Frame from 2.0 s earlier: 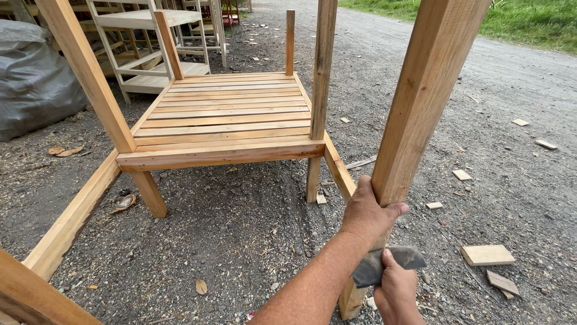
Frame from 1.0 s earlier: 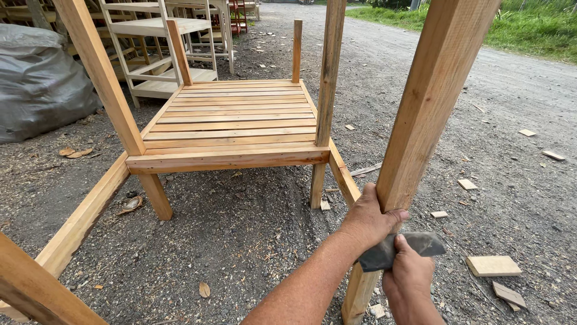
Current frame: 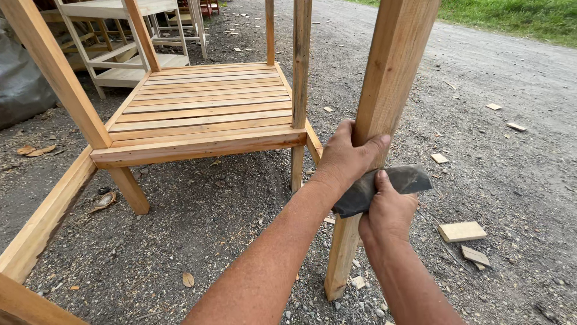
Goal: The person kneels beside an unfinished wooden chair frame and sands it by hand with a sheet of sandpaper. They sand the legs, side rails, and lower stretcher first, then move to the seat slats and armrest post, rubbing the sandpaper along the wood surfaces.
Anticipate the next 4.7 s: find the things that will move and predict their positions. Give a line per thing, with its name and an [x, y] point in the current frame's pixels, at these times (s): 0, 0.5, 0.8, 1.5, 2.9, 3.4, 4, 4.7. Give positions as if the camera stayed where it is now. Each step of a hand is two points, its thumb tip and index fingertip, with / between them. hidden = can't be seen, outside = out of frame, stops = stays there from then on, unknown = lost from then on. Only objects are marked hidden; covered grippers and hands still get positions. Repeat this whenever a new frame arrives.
dark gray sandpaper sheet: [380, 189] [361, 201] [386, 170] [383, 220] [413, 197] [442, 164] [421, 178] [466, 100]
left hand: [387, 144]/[361, 132] [373, 140]/[347, 129] [380, 145]/[352, 138] [406, 142]/[377, 119] [425, 135]/[400, 129] [425, 135]/[400, 130] [436, 114]/[403, 109] [425, 68]/[418, 96]
right hand: [381, 182]/[385, 182] [370, 178]/[377, 178] [372, 163]/[373, 162] [393, 199]/[395, 200] [422, 186]/[430, 188] [436, 156]/[444, 160] [440, 143]/[449, 145] [466, 94]/[478, 97]

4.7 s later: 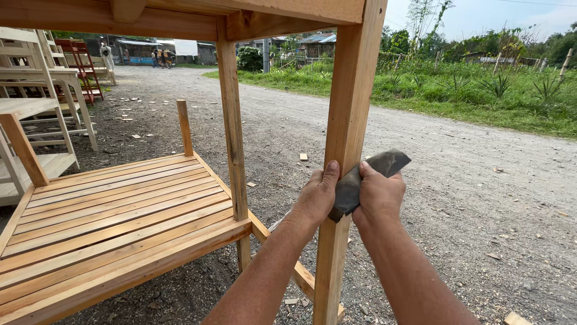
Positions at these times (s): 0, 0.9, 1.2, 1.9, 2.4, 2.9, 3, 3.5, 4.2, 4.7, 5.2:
dark gray sandpaper sheet: [364, 179] [387, 163] [356, 159] [352, 172] [362, 120] [372, 72] [381, 9] outside outside outside outside
left hand: [334, 162]/[330, 177] [339, 148]/[332, 157] [321, 139]/[329, 146] [322, 143]/[341, 154] [314, 121]/[334, 103] [329, 124]/[335, 98] [331, 125]/[334, 100] [331, 123]/[333, 100] [346, 125]/[334, 100] [358, 58]/[349, 19] [364, 65]/[346, 31]
right hand: [363, 176]/[370, 176] [372, 153]/[370, 156] [347, 209]/[352, 184] [335, 197]/[341, 169] [349, 150]/[354, 119] [354, 110]/[366, 73] [364, 64]/[375, 27] [372, 29]/[366, 22] [362, 13]/outside [364, 34]/outside [367, 2]/outside

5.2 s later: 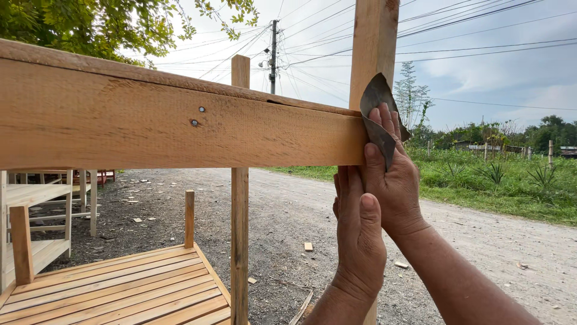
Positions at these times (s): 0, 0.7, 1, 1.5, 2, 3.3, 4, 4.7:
dark gray sandpaper sheet: [381, 110] [376, 96] [370, 174] [371, 194] [371, 209] [389, 284] outside [396, 302]
left hand: [369, 193]/[349, 157] [334, 203]/[332, 170] [313, 213]/[317, 190] [332, 209]/[337, 192] [319, 215]/[333, 202] [325, 214]/[334, 206] [333, 224]/[339, 219] [361, 231]/[345, 214]
right hand: [366, 138]/[372, 105] [362, 134]/[363, 103] [363, 203]/[367, 170] [352, 229]/[359, 200] [353, 249]/[361, 217] [345, 318]/[326, 294] outside outside

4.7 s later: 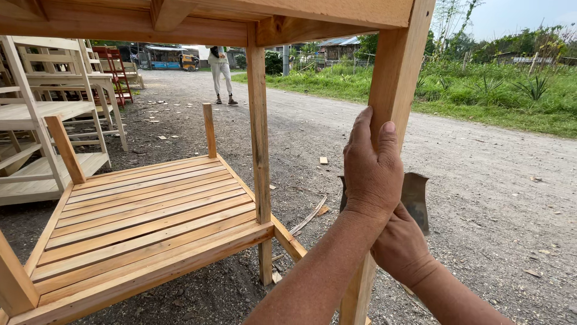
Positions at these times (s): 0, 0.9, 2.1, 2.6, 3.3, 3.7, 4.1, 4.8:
dark gray sandpaper sheet: [410, 199] [389, 263] outside [368, 316] outside outside outside [368, 319]
left hand: [387, 125]/[370, 111] [386, 170]/[348, 148] [375, 231]/[339, 209] [377, 246]/[349, 234] [378, 246]/[348, 233] [379, 248]/[347, 232] [377, 249]/[345, 233] [376, 252]/[344, 232]
right hand: [366, 236]/[357, 220] [359, 291]/[361, 271] [350, 322]/[345, 317] [344, 323]/[342, 319] outside outside outside outside

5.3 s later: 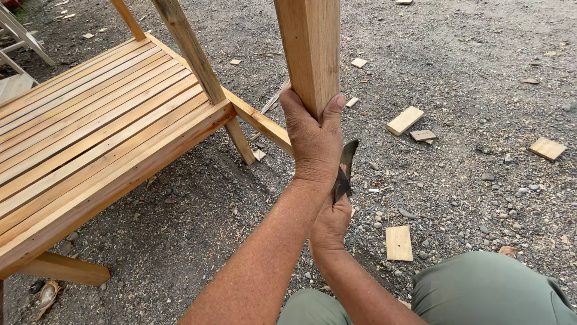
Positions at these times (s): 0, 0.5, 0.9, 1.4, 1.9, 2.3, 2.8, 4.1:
dark gray sandpaper sheet: [344, 173] [343, 182] [347, 164] [353, 159] [355, 161] [361, 162] [361, 146] [301, 129]
left hand: [343, 94]/[302, 78] [343, 98]/[303, 85] [345, 100]/[307, 85] [346, 102]/[312, 90] [346, 99]/[310, 86] [346, 102]/[313, 93] [345, 104]/[313, 94] outside
right hand: [328, 190]/[329, 178] [326, 192]/[318, 186] [326, 179]/[318, 175] [339, 167]/[326, 163] [337, 161]/[327, 156] [345, 157]/[331, 163] [350, 142]/[338, 145] [339, 115]/[324, 124]

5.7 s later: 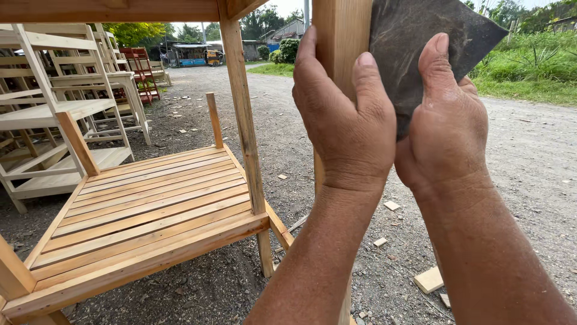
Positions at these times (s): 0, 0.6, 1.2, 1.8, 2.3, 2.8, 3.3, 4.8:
dark gray sandpaper sheet: [420, 54] [382, 44] [405, 62] [400, 64] [397, 35] outside outside [177, 85]
left hand: [366, 54]/[316, 33] outside outside/[331, 11] [355, 66]/[330, 81] [366, 6]/[379, 47] outside outside outside
right hand: [446, 48]/[419, 53] outside [441, 6]/[402, 8] [401, 30]/[368, 38] [392, 38]/[360, 63] outside outside [203, 115]/[154, 97]

